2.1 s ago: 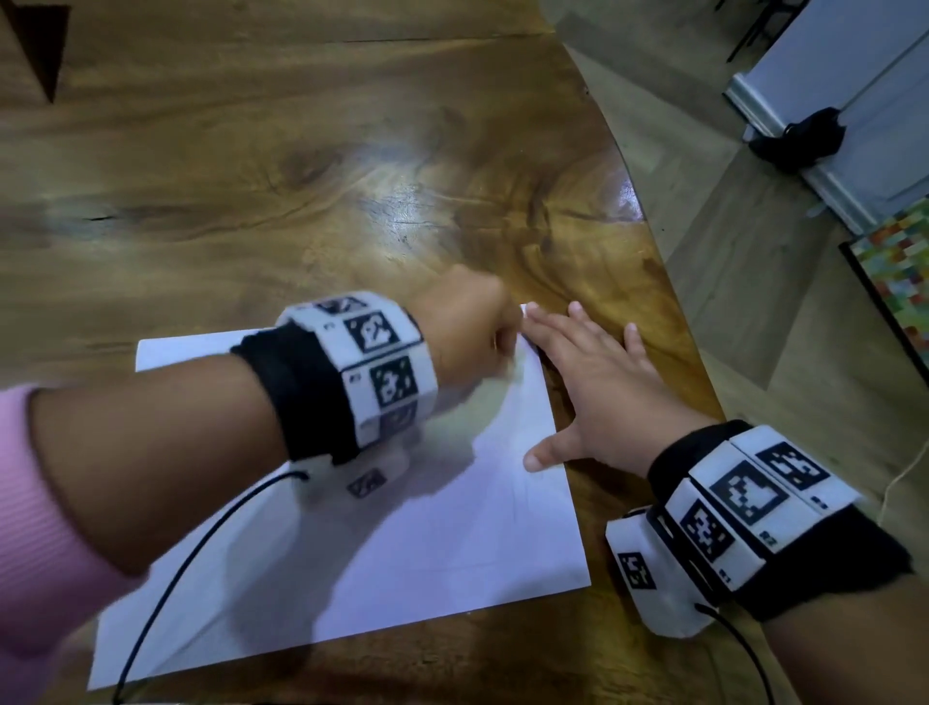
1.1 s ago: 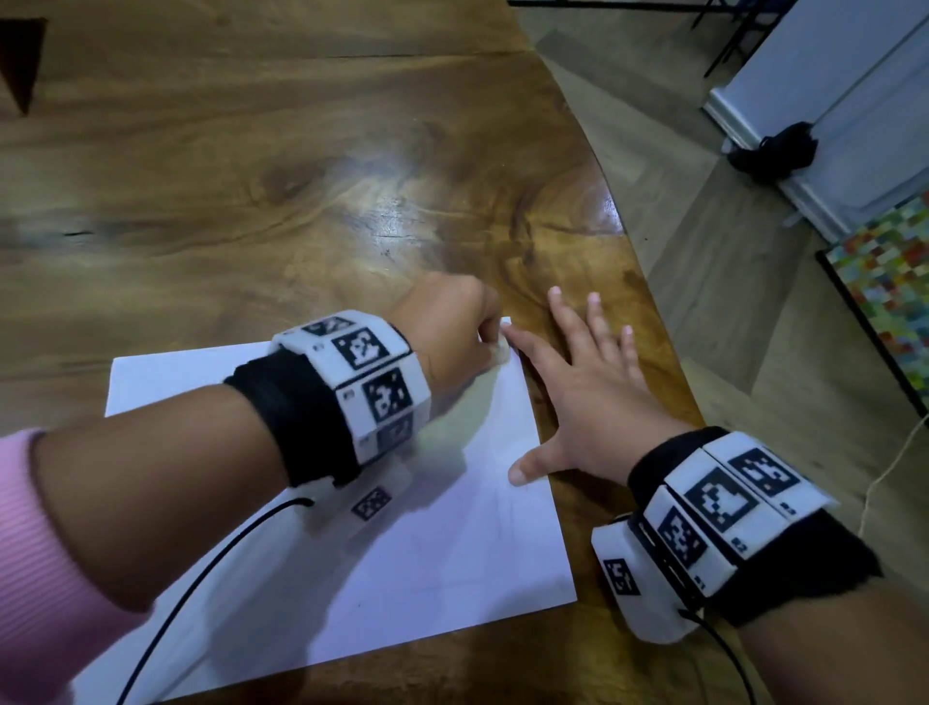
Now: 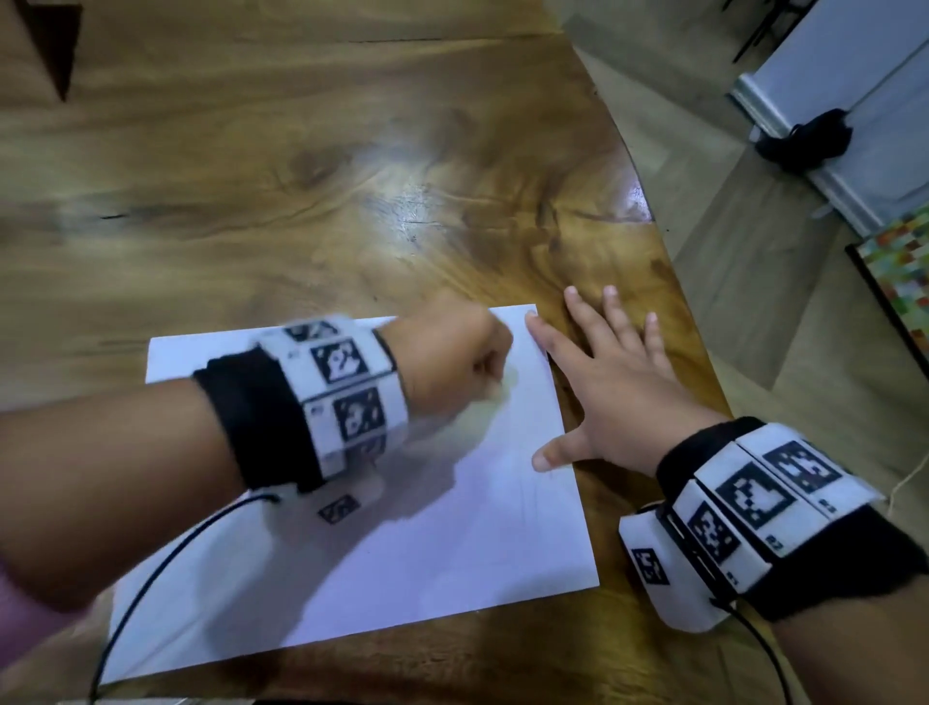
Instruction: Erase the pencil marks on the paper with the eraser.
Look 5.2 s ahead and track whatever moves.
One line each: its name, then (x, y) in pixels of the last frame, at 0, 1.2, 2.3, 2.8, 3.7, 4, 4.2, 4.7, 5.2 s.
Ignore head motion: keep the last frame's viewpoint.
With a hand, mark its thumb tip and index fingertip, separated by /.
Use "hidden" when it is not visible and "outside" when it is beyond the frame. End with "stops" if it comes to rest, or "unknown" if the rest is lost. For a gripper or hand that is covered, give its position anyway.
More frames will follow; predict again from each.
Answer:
small white eraser: (496, 387) (438, 465) (455, 403) (432, 432) (412, 543) (452, 507) (423, 540) (451, 486) (496, 458)
left hand: (498, 372)/(499, 369) (432, 469)/(437, 458) (461, 395)/(459, 383) (426, 428)/(420, 425) (404, 528)/(416, 537) (446, 495)/(451, 495) (414, 516)/(430, 521) (438, 468)/(458, 471) (495, 442)/(500, 436)
right hand: (522, 468)/(526, 307) (500, 484)/(503, 324) (500, 485)/(500, 327) (499, 485)/(501, 327) (502, 485)/(502, 327) (503, 487)/(502, 329) (503, 485)/(502, 327) (522, 511)/(505, 330) (523, 527)/(510, 329)

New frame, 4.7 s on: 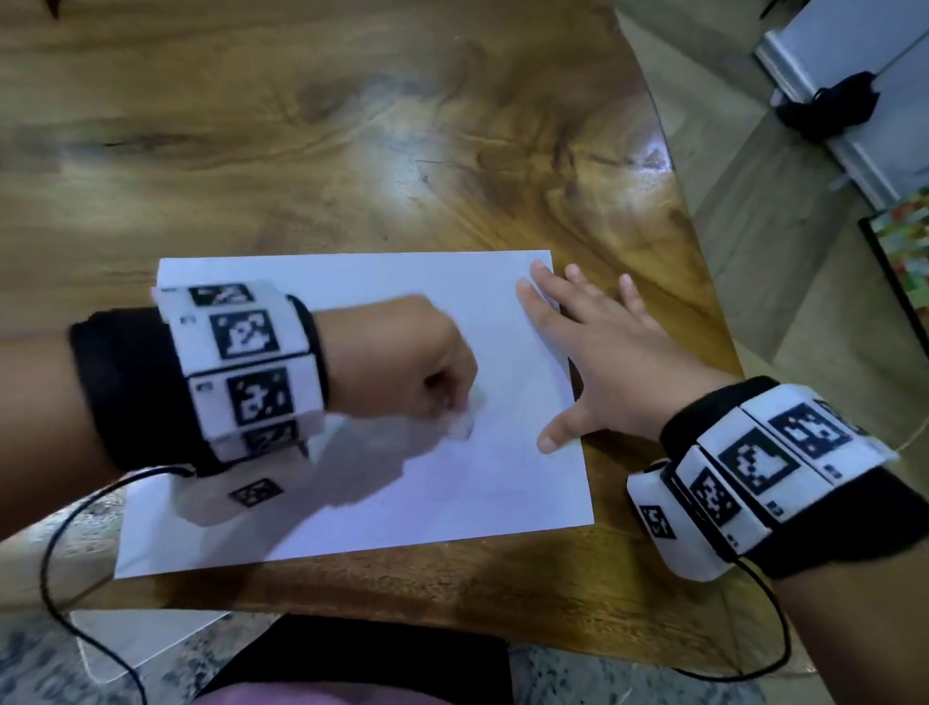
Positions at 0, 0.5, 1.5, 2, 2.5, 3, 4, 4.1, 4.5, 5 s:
small white eraser: (460, 423) (504, 398) (516, 434) (522, 484) (526, 446) (524, 371) (535, 434) (527, 460) (517, 474) (551, 446)
left hand: (448, 405)/(467, 409) (504, 382)/(509, 377) (515, 421)/(517, 422) (530, 471)/(516, 471) (535, 417)/(532, 416) (534, 362)/(529, 348) (535, 414)/(529, 418) (537, 444)/(529, 442) (526, 449)/(522, 453) (565, 428)/(561, 425)
right hand: (528, 450)/(516, 273) (528, 465)/(522, 272) (529, 478)/(525, 301) (526, 505)/(527, 309) (527, 513)/(538, 304) (539, 503)/(527, 317) stops

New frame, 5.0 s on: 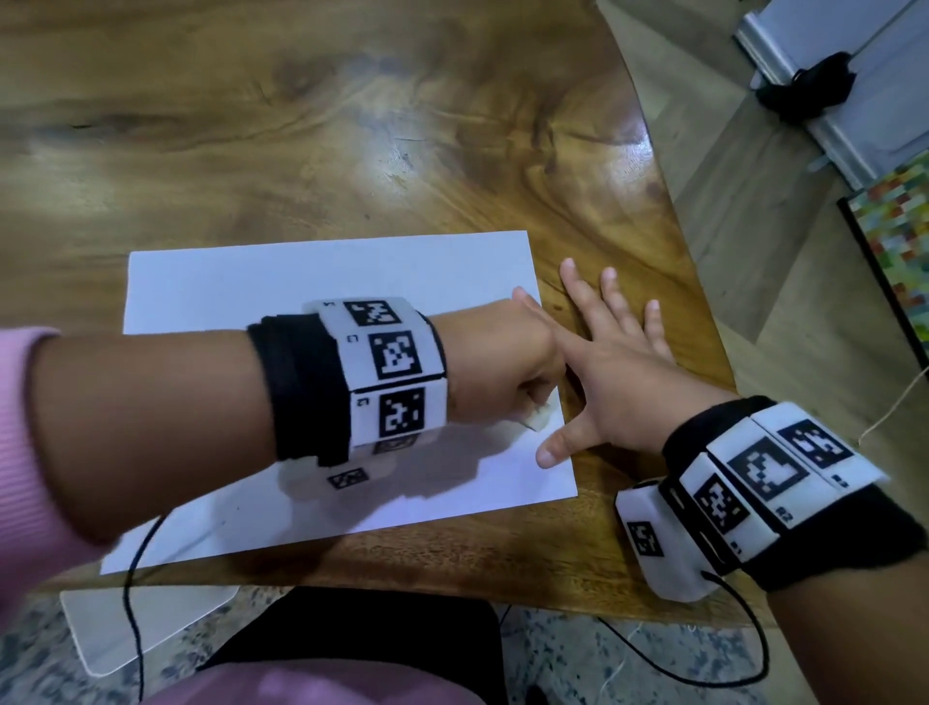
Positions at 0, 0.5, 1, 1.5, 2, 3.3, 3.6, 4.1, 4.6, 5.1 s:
small white eraser: (537, 416) (498, 464) (464, 481) (456, 473) (419, 485) (512, 390) (439, 473) (407, 484) (416, 496) (355, 489)
left hand: (549, 397)/(546, 396) (496, 440)/(501, 458) (473, 466)/(470, 472) (460, 453)/(465, 462) (409, 454)/(429, 467) (515, 375)/(507, 377) (420, 439)/(415, 453) (397, 455)/(394, 464) (405, 465)/(403, 486) (355, 449)/(341, 464)
right hand: (529, 476)/(510, 290) (529, 476)/(510, 290) (529, 476)/(510, 290) (530, 477)/(511, 287) (529, 475)/(508, 287) (510, 486)/(496, 302) stops

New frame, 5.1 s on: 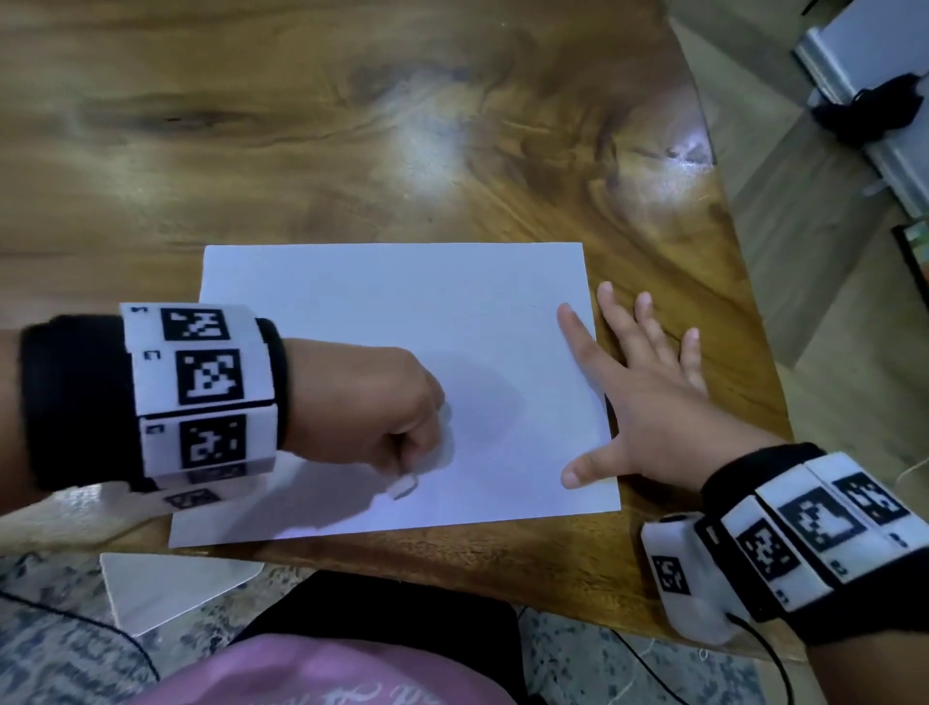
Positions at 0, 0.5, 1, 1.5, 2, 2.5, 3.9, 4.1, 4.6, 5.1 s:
small white eraser: (402, 486) (523, 357) (525, 376) (526, 390) (453, 429) (563, 384) (516, 472) (547, 436) (529, 438) (413, 290)
left hand: (404, 446)/(391, 460) (528, 349)/(528, 337) (533, 370)/(524, 359) (519, 378)/(517, 380) (448, 418)/(448, 418) (579, 372)/(571, 359) (533, 446)/(524, 446) (538, 423)/(526, 435) (529, 412)/(529, 410) (400, 281)/(406, 274)

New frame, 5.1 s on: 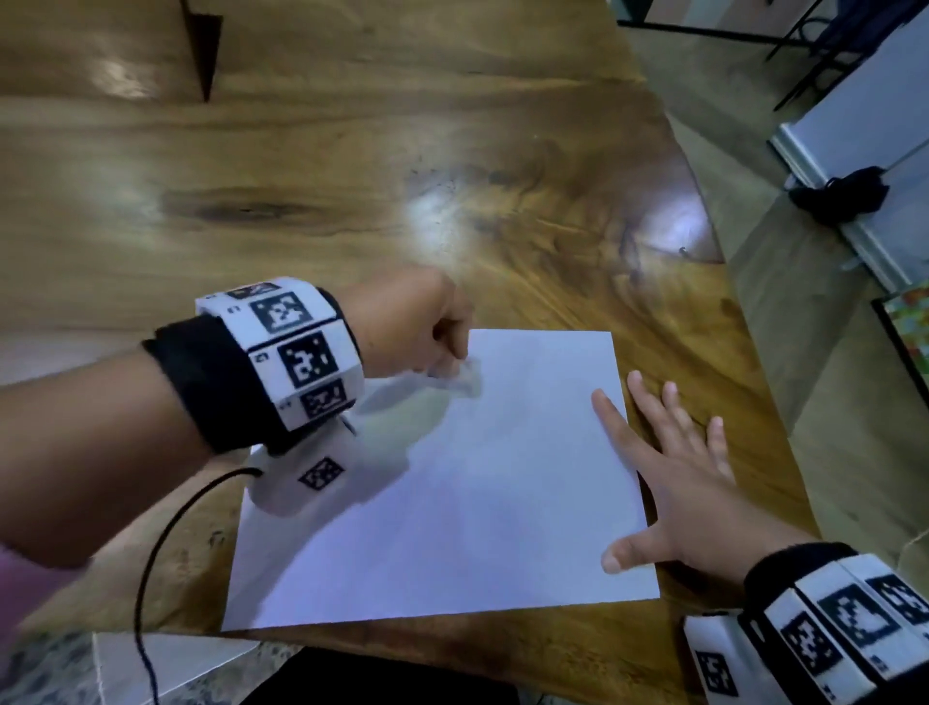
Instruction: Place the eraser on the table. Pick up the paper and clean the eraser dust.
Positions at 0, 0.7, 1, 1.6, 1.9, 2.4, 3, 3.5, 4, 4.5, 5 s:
small white eraser: (462, 374) (426, 269) (426, 269) (426, 269) (426, 269) (426, 269) (426, 269) hidden hidden hidden hidden
white sheet of paper: (440, 465) (440, 465) (444, 461) (432, 470) (426, 470) (389, 512) outside outside outside outside outside
left hand: (453, 367)/(459, 361) (384, 246)/(393, 247) (313, 484)/(264, 403) (308, 546)/(238, 441) (302, 541)/(223, 446) (191, 628)/(107, 646) outside outside outside outside outside
right hand: (589, 581)/(594, 389) (575, 536)/(597, 370) (561, 429)/(629, 353) (550, 415)/(573, 350) (536, 410)/(549, 384) (507, 414)/(490, 381) (253, 534)/(190, 476) outside (68, 665)/(34, 681) (163, 643)/(143, 644) (160, 681)/(146, 644)

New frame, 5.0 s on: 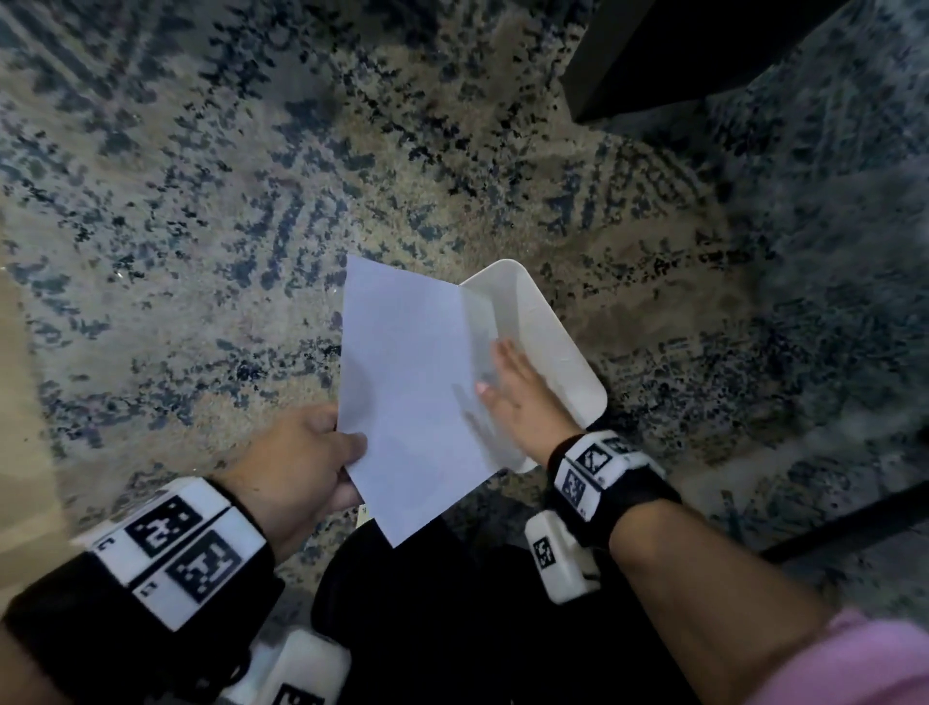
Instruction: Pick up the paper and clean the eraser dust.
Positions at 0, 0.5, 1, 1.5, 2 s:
white sheet of paper: (421, 392) (436, 398) (440, 395) (426, 420) (454, 395)
left hand: (370, 438)/(404, 416) (403, 461)/(439, 420) (406, 454)/(437, 407) (382, 494)/(429, 418) (407, 413)/(433, 401)
right hand: (477, 383)/(495, 339) (473, 393)/(496, 357) (414, 402)/(425, 337) (443, 371)/(444, 339) (435, 436)/(428, 392)

